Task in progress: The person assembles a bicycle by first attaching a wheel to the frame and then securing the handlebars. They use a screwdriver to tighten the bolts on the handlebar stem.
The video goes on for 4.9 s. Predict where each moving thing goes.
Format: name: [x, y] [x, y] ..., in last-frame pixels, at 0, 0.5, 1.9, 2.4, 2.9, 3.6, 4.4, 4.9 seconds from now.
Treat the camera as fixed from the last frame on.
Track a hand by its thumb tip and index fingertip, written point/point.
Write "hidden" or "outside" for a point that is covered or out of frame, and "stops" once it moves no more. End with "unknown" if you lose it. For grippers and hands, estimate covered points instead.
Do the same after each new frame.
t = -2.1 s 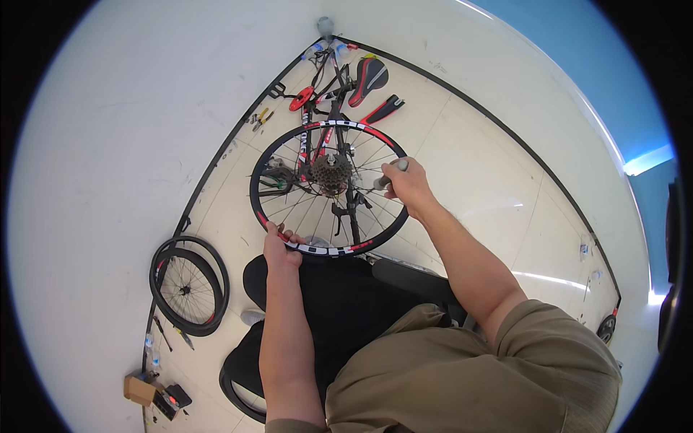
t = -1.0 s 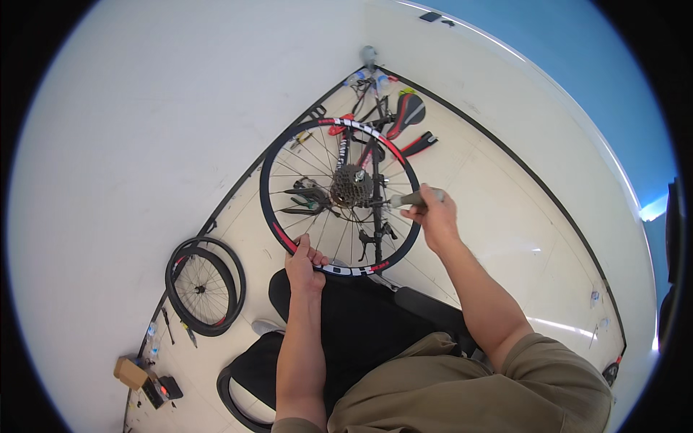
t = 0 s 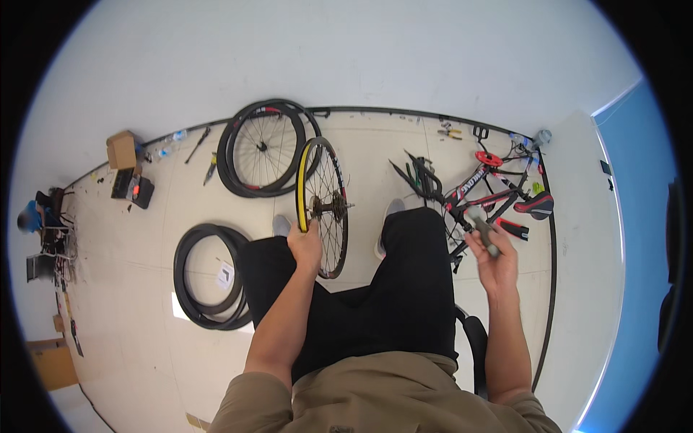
bicycle rear wheel with cassette and yellow rim tape: [324, 207] [333, 227] [334, 230] [333, 228] [332, 228] [332, 220] [331, 229] [335, 222]
gray-green screwdriver: [481, 228] [363, 214] [352, 216] [352, 217] [349, 218] [360, 216] [351, 228] [356, 217]
left hand: [316, 220]/[313, 224] [331, 223]/[335, 231] [339, 251]/[337, 246] [334, 246]/[333, 249] [334, 244]/[333, 248] [344, 255]/[339, 250] [329, 234]/[320, 235] [341, 246]/[339, 239]
right hand: [493, 232]/[488, 223] [376, 217]/[366, 209] [342, 221]/[341, 215] [342, 221]/[340, 215] [339, 225]/[337, 218] [351, 216]/[350, 210] [343, 225]/[339, 222] [349, 216]/[345, 209]

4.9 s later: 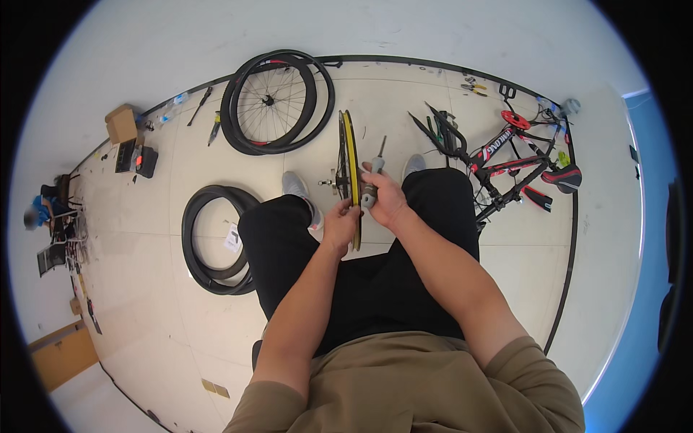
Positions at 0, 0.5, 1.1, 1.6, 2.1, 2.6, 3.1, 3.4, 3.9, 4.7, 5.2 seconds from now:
bicycle rear wheel with cassette and yellow rim tape: [350, 181] [349, 192] [359, 178] [349, 184] [340, 182] [355, 183] [357, 189] [354, 180] [357, 166] [356, 183] [358, 172]
gray-green screwdriver: [374, 176] [370, 202] [377, 183] [374, 175] [362, 206] [379, 184] [385, 177] [389, 195] [384, 189] [391, 176] [390, 190]
left hand: [357, 207]/[354, 199] [344, 181]/[340, 171] [360, 218]/[349, 205] [355, 205]/[346, 187] [346, 187]/[338, 179] [378, 223]/[369, 216] [378, 223]/[369, 214] [368, 197]/[353, 190] [369, 199]/[363, 196] [378, 212]/[363, 195] [370, 191]/[365, 194]
right hand: [366, 175]/[361, 167] [363, 207]/[360, 201] [369, 187]/[364, 178] [366, 178]/[363, 171] [349, 213]/[353, 214] [364, 195]/[366, 192] [368, 184]/[368, 171] [376, 203]/[376, 195] [370, 196]/[373, 195] [373, 180]/[376, 168] [377, 200]/[377, 197]

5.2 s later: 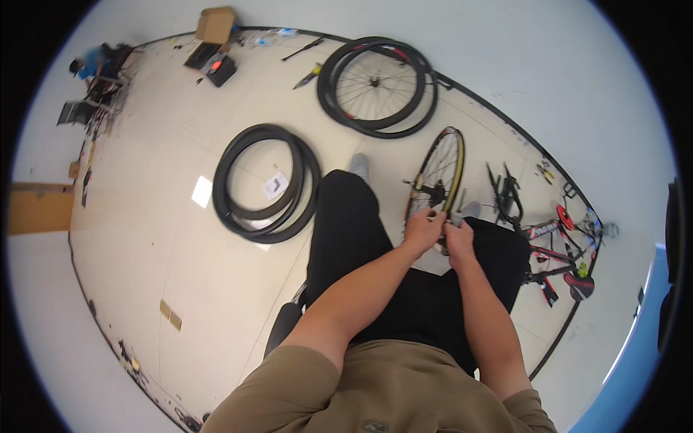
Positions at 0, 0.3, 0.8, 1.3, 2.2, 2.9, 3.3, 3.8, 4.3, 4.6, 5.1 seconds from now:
bicycle rear wheel with cassette and yellow rim tape: [436, 191] [441, 187] [434, 199] [445, 199] [455, 190] [458, 196] [450, 193] [437, 191] [432, 187] stops
gray-green screwdriver: [455, 221] [452, 219] [451, 211] [444, 213] [427, 201] [486, 199] [531, 283] [524, 287] stops
left hand: [441, 213]/[431, 212] [440, 212]/[430, 211] [431, 228]/[421, 218] [425, 215]/[421, 207] [415, 222]/[409, 209] [416, 209]/[414, 202] [413, 201]/[409, 195] [396, 185]/[396, 185] [395, 186]/[394, 176] [400, 190]/[390, 176] [407, 205]/[403, 194]
right hand: [439, 223]/[440, 221] [439, 216]/[438, 217] [440, 204]/[439, 198] [434, 209]/[432, 208] [416, 202]/[417, 203] [482, 194]/[478, 195] [534, 275]/[531, 275] [522, 292]/[516, 284] [517, 296]/[512, 285] [519, 296]/[514, 287] [523, 301]/[516, 289]

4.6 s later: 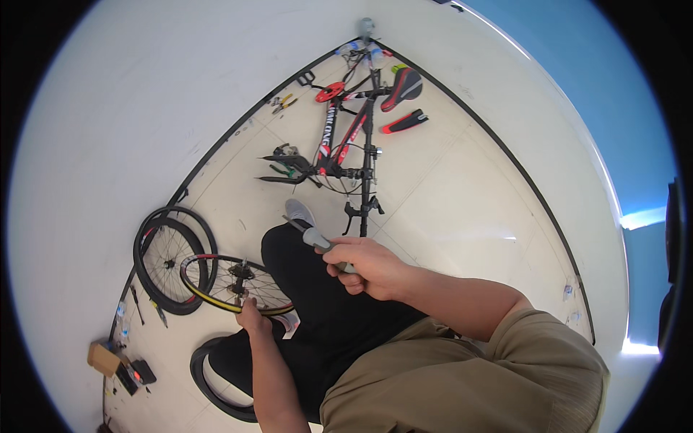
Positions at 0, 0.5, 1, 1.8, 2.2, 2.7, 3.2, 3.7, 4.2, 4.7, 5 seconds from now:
bicycle rear wheel with cassette and yellow rim tape: [238, 284] [239, 280] [229, 279] [194, 375] [223, 386] [211, 396] [222, 383] [217, 381] stops
gray-green screwdriver: [323, 245] [332, 240] [338, 232] [360, 206] [346, 190] [348, 175] [361, 179] [350, 190] [301, 201] stops
left hand: [250, 292]/[240, 293] [263, 291]/[255, 288] [238, 286]/[238, 288] [206, 391]/[204, 392] [244, 403]/[244, 402] [237, 413]/[236, 410] [256, 398]/[259, 390] [226, 393]/[223, 391] [277, 390]/[268, 360] [362, 405]/[367, 383] [359, 407]/[357, 390]
right hand: [330, 256]/[324, 254] [341, 247]/[332, 245] [350, 238]/[339, 236] [363, 208]/[357, 208] [347, 192]/[345, 191] [347, 175]/[352, 175] [356, 169]/[360, 170] [346, 180]/[350, 182] [307, 212]/[311, 213] [297, 214]/[300, 214] [298, 212]/[301, 213]

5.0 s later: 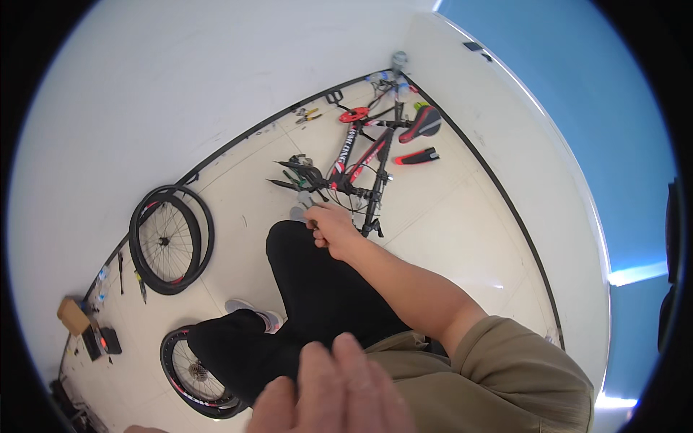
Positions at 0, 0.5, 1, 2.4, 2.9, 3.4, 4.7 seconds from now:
gray-green screwdriver: [309, 205] [371, 162] [397, 220] [387, 182] [333, 143] [366, 160] [254, 131]
black and red bicycle frame with handlebars and saddle: [358, 153] [358, 153] [358, 153] [349, 150] [322, 139] [328, 142] [291, 142]
left hand: [360, 386]/[362, 366] [256, 333]/[233, 297] [176, 381]/[169, 375] [164, 340]/[159, 335] [177, 304]/[173, 296] [254, 243]/[254, 240] [261, 187]/[252, 186]
right hand: [306, 215]/[309, 216] [357, 173]/[361, 178] [387, 224]/[386, 222] [373, 194]/[375, 189] [333, 156]/[326, 146] [353, 175]/[354, 166] [263, 148]/[265, 139]

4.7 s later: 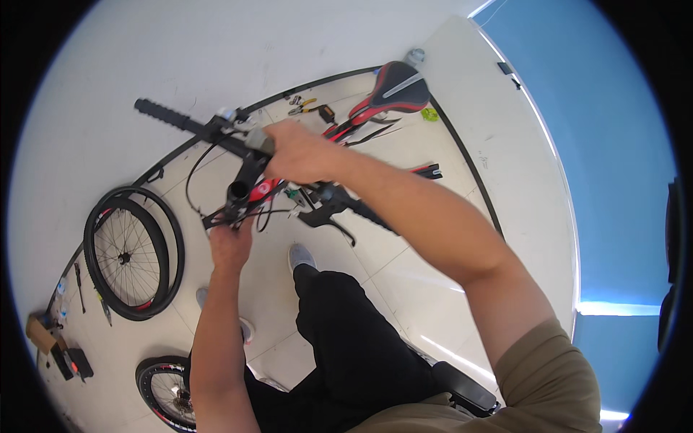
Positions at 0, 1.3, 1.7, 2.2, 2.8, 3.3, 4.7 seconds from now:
gray-green screwdriver: [258, 141] [228, 209] [268, 205] [272, 185] [258, 188] stops
black and red bicycle frame with handlebars and saddle: [303, 157] [251, 177] [253, 178] [258, 180] [247, 174] stops
left hand: [254, 213]/[241, 207] [193, 238]/[176, 240] [192, 241]/[175, 238] [194, 244]/[177, 239] [195, 229]/[190, 227] [188, 252]/[170, 236] [167, 246]/[153, 230]
right hand: [271, 172]/[272, 153] [214, 232]/[215, 223] [262, 180]/[263, 177] [269, 169]/[272, 166] [253, 170]/[251, 168] [250, 169]/[244, 171] [252, 173]/[251, 174]

